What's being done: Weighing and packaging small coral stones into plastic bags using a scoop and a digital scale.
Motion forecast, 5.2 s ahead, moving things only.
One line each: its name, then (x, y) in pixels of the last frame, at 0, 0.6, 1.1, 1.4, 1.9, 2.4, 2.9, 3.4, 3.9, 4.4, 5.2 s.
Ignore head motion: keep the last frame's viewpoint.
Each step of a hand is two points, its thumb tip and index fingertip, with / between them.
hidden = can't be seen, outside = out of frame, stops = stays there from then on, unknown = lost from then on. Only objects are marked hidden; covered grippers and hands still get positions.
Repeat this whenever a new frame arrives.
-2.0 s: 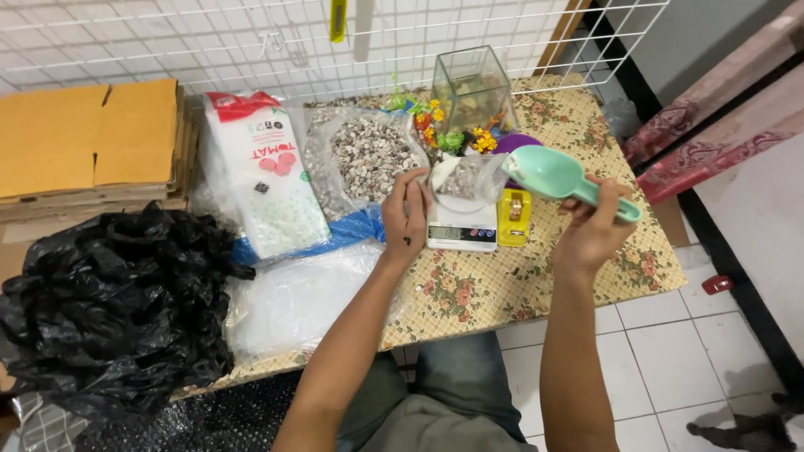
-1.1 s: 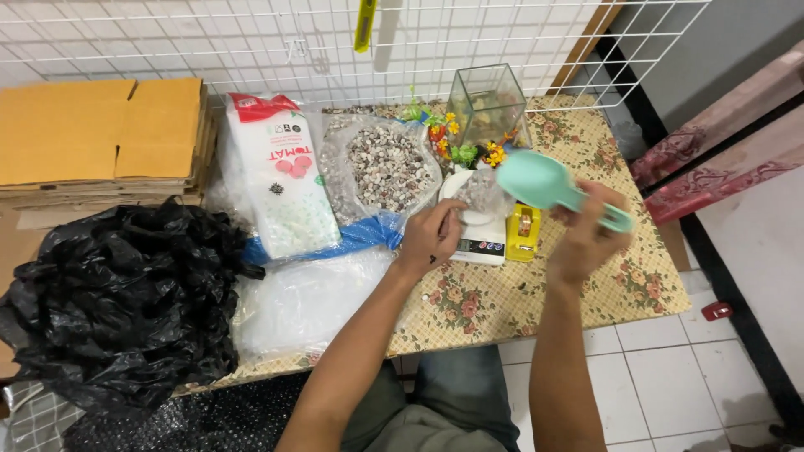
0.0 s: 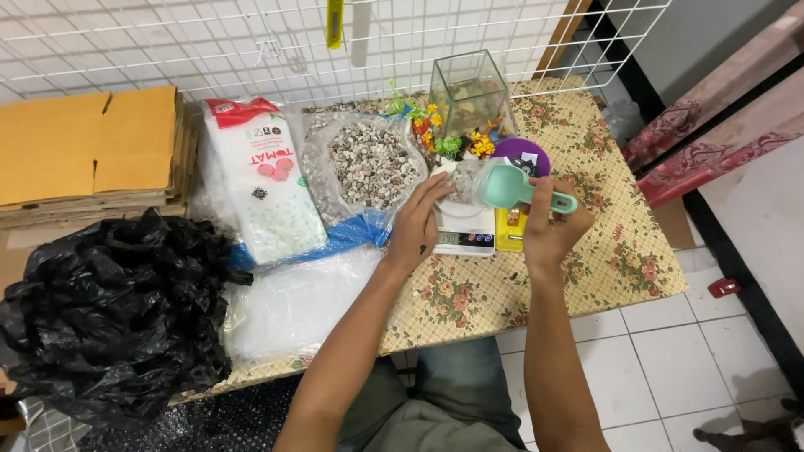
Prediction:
mint green plastic scoop: (519, 191) (495, 187) (492, 196) (522, 192) (538, 164) (409, 163) (563, 193) (534, 198) (525, 196) (567, 180) (552, 144)
left hand: (427, 201)/(454, 187) (443, 202)/(456, 177) (446, 206)/(453, 176) (444, 208)/(458, 186) (449, 210)/(457, 202) (449, 218)/(441, 233) (416, 198)/(433, 193) (408, 201)/(393, 154) (436, 202)/(425, 161) (448, 186)/(463, 173) (493, 193)/(466, 165)
right hand: (547, 177)/(528, 181) (518, 172)/(504, 183) (524, 201)/(509, 200) (562, 194)/(544, 193) (585, 156)/(564, 156) (414, 176)/(406, 161) (614, 199)/(589, 193) (581, 194)/(558, 194) (567, 192)/(545, 191) (613, 194)/(593, 187) (541, 176)/(526, 166)

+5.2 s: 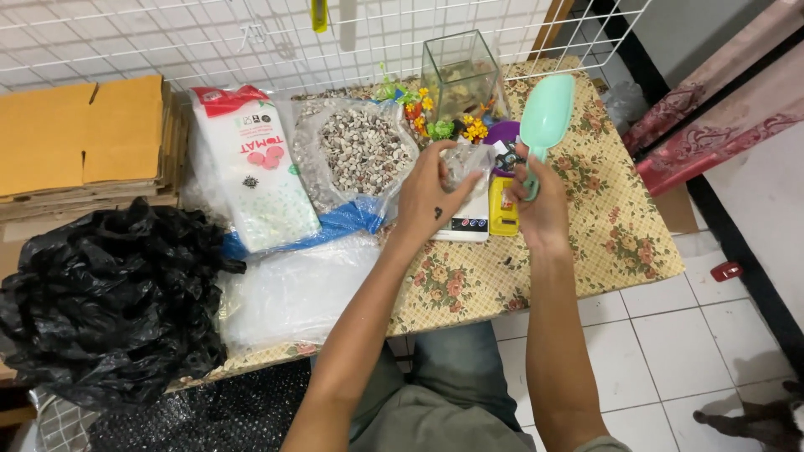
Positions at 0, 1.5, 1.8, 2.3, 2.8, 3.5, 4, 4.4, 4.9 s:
mint green plastic scoop: (543, 126) (507, 187) (507, 192) (498, 171) (505, 166) (505, 173) (565, 175) (548, 174) (425, 166)
left hand: (482, 176)/(455, 149) (466, 173)/(462, 159) (463, 160)/(462, 157) (463, 154)/(464, 150) (471, 155)/(476, 149) (468, 204)/(449, 153) (417, 179)/(424, 151) (410, 174)/(419, 155) (332, 181)/(339, 166)
right hand: (531, 158)/(517, 148) (528, 215)/(529, 193) (528, 213)/(522, 196) (513, 175)/(518, 161) (524, 157)/(505, 149) (516, 166)/(514, 162) (611, 176)/(588, 173) (599, 176)/(574, 168) (450, 184)/(444, 167)

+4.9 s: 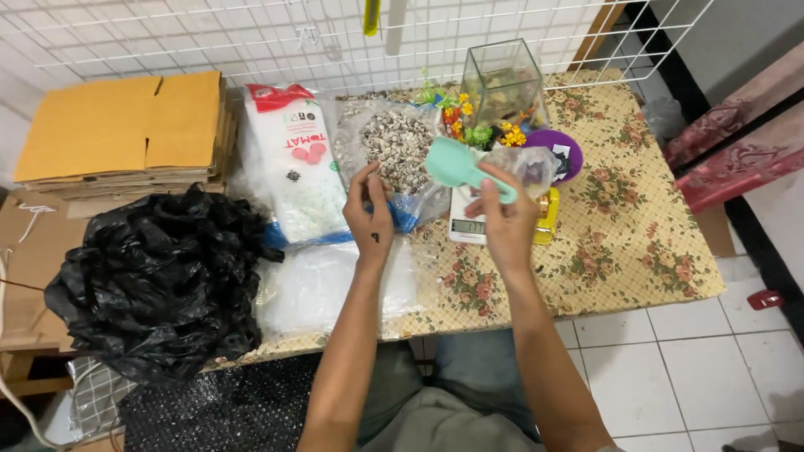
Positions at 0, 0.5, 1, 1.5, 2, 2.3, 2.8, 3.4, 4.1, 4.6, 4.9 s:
mint green plastic scoop: (465, 168) (433, 164) (413, 165) (431, 160) (516, 152) (600, 159) (612, 183) (583, 182) (546, 185) (518, 182) (528, 178)
small clear bag of stones: (520, 169) (520, 169) (520, 169) (520, 169) (520, 169) (520, 169) (520, 169) (520, 169) (511, 174) (501, 174) (499, 171)
left hand: (372, 178)/(380, 164) (359, 176)/(369, 163) (356, 173)/(367, 161) (353, 174)/(367, 165) (373, 178)/(385, 170) (420, 188)/(430, 184) (454, 184)/(463, 181) (439, 174)/(451, 172) (513, 200)/(500, 131) (504, 200)/(501, 133) (494, 195)/(497, 133)
right hand: (488, 187)/(483, 169) (451, 172)/(444, 159) (430, 175)/(423, 163) (461, 170)/(452, 162) (563, 174)/(549, 159) (659, 180)/(633, 164) (681, 196)/(642, 184) (626, 200)/(610, 186) (561, 191)/(553, 183) (522, 205)/(520, 190) (562, 189)/(545, 183)

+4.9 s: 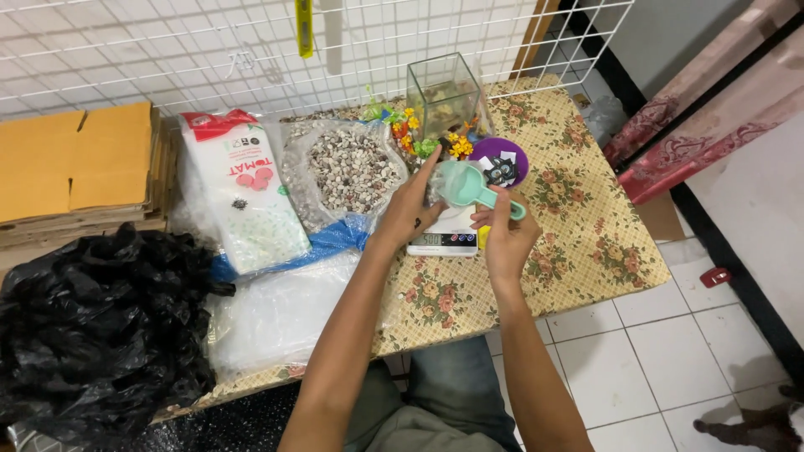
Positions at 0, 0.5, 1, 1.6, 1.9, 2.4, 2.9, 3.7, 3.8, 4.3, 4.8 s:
mint green plastic scoop: (474, 188) (506, 186) (492, 171) (446, 162) (528, 185) (512, 200) (476, 191) (481, 186) (494, 189) (526, 181) (491, 172)
left hand: (445, 207)/(441, 147) (418, 197)/(415, 161) (339, 182)/(361, 178) (323, 187)/(357, 194) (385, 193)/(394, 205) (415, 205)/(418, 198) (426, 204)/(429, 160) (428, 201)/(435, 170) (430, 199)/(434, 171) (353, 183)/(354, 168) (339, 186)/(368, 187)
right hand: (507, 197)/(491, 192) (549, 199)/(528, 193) (542, 179)/(520, 172) (471, 180)/(466, 165) (587, 201)/(561, 187) (562, 202)/(541, 198) (489, 203)/(484, 196) (521, 197)/(505, 192) (534, 200)/(514, 196) (580, 191)/(556, 185) (545, 181)/(523, 173)

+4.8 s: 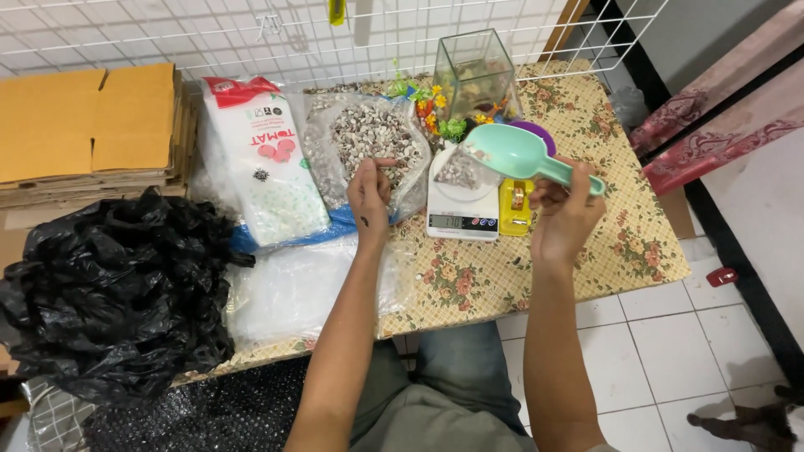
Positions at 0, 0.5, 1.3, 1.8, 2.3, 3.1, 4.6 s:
mint green plastic scoop: (524, 154) (406, 150) (540, 184) (508, 167) (531, 164) (504, 177) (455, 152)
small clear bag of stones: (465, 169) (465, 169) (465, 169) (481, 166) (482, 160) (473, 171) (466, 176)
left hand: (365, 161)/(394, 164) (331, 172)/(375, 177) (438, 184)/(437, 162) (473, 194)/(467, 135) (468, 183)/(466, 139) (467, 187)/(463, 156) (339, 159)/(364, 158)
right hand: (581, 166)/(557, 157) (419, 177)/(414, 157) (597, 187)/(569, 184) (537, 163)/(521, 161) (542, 156)/(535, 141) (521, 175)/(515, 161) (481, 158)/(476, 147)

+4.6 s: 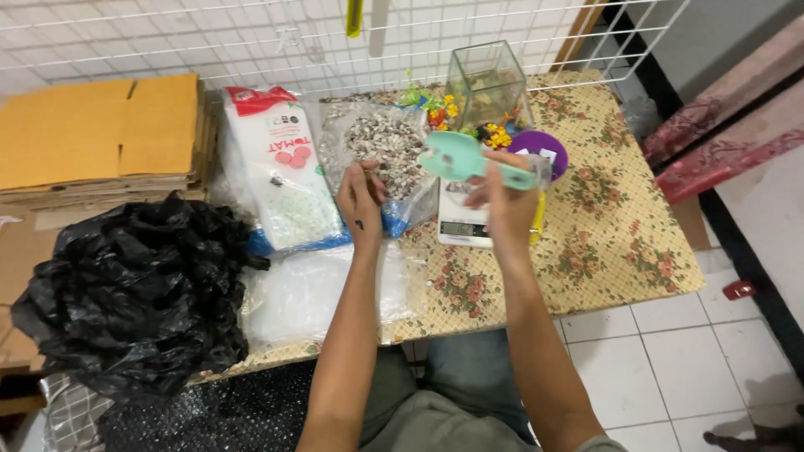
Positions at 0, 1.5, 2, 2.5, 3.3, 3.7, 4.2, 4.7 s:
mint green plastic scoop: (467, 159) (577, 180) (567, 174) (582, 199) (518, 189) (519, 184) (539, 170) (582, 173)
small clear bag of stones: (464, 187) (464, 187) (464, 187) (492, 177) (489, 176) (485, 178) (489, 172) (492, 173)
left hand: (353, 165)/(378, 165) (430, 175)/(435, 178) (421, 163)/(434, 164) (458, 180)/(471, 160) (464, 188)/(477, 172) (467, 192)/(476, 175) (469, 192)/(476, 183) (464, 176)/(477, 164)
right hand: (494, 166)/(489, 155) (626, 192)/(608, 181) (609, 190)/(595, 178) (636, 203)/(610, 198) (523, 194)/(518, 187) (551, 185)/(535, 183) (570, 170)/(555, 169) (632, 179)/(609, 174)

